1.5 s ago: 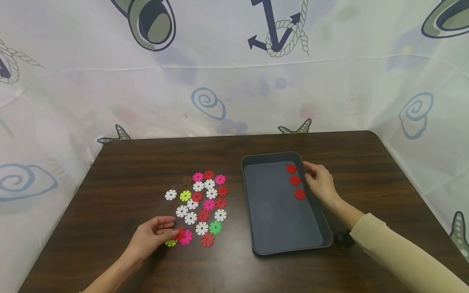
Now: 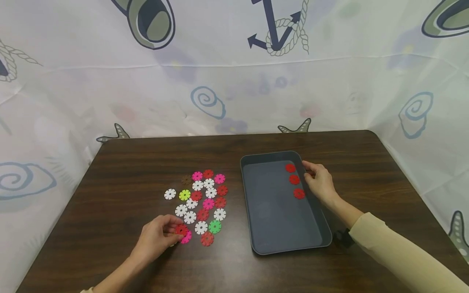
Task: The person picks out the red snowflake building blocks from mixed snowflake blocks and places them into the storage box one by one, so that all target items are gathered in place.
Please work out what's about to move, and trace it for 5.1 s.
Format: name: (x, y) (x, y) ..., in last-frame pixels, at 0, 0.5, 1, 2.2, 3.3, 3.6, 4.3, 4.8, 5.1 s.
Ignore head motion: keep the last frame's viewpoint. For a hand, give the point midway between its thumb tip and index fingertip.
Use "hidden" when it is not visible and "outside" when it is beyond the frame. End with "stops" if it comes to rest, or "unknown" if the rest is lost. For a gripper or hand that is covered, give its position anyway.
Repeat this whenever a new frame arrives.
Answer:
red snowflake block: (181, 230) (185, 227) (201, 212) (286, 198) (302, 208) stops
left hand: (177, 230) (179, 226) (198, 210) (282, 196) (295, 205) (296, 204) (295, 199) (283, 193) (274, 189)

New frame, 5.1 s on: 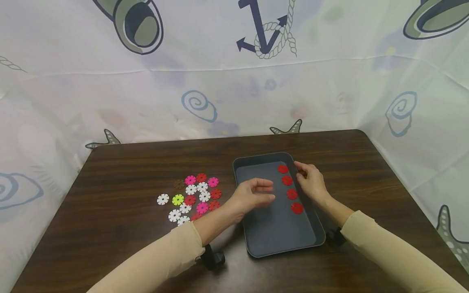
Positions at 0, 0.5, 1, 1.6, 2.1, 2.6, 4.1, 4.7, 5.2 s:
red snowflake block: (190, 199) (190, 199) (190, 199) (190, 199) (190, 199) (191, 199) (193, 199) (198, 198) (223, 190)
left hand: (267, 191) (238, 184) (201, 186) (184, 194) (183, 198) (184, 200) (187, 200) (192, 196) (216, 189)

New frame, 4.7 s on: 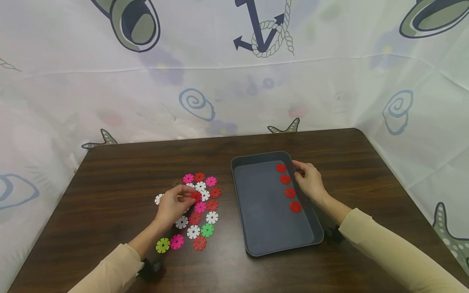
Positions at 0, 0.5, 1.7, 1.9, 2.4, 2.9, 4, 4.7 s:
red snowflake block: (196, 197) (221, 189) (298, 218) (301, 219) stops
left hand: (190, 196) (213, 188) (291, 215) (292, 217) (292, 219) (292, 219) (287, 210) (237, 188)

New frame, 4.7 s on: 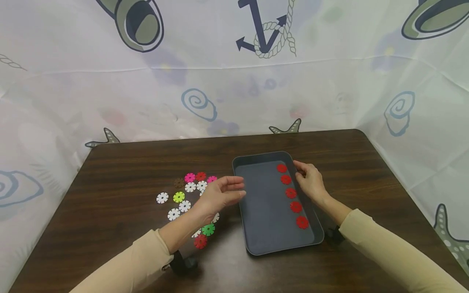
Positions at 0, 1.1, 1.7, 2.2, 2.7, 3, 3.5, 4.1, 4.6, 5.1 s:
left hand: (238, 187) (195, 199) (191, 209) (190, 213) (190, 215) stops

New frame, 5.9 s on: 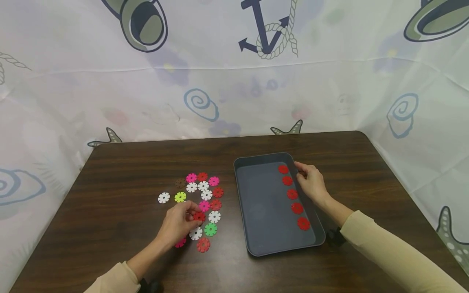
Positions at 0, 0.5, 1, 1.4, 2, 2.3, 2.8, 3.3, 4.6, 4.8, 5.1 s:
red snowflake block: (199, 216) (208, 206) (241, 175) (263, 166) (271, 166) (269, 167) stops
left hand: (195, 217) (203, 204) (235, 174) (257, 164) (266, 165) (263, 167) (262, 168) (259, 168) (259, 157) (247, 154) (226, 156)

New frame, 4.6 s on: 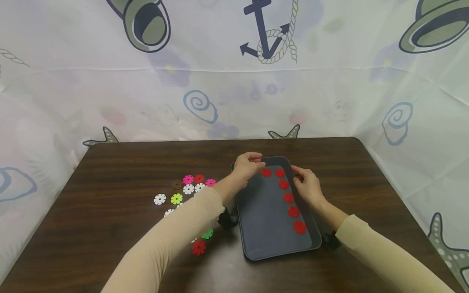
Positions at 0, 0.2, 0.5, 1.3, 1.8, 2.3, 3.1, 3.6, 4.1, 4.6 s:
red snowflake block: (199, 178) (199, 178) (199, 178) (199, 178) (199, 178) (199, 178) (200, 178) (200, 178) (201, 176) (217, 167)
left hand: (257, 160) (245, 156) (225, 158) (194, 173) (190, 176) (192, 177) (193, 177) (194, 177) (196, 175) (211, 167)

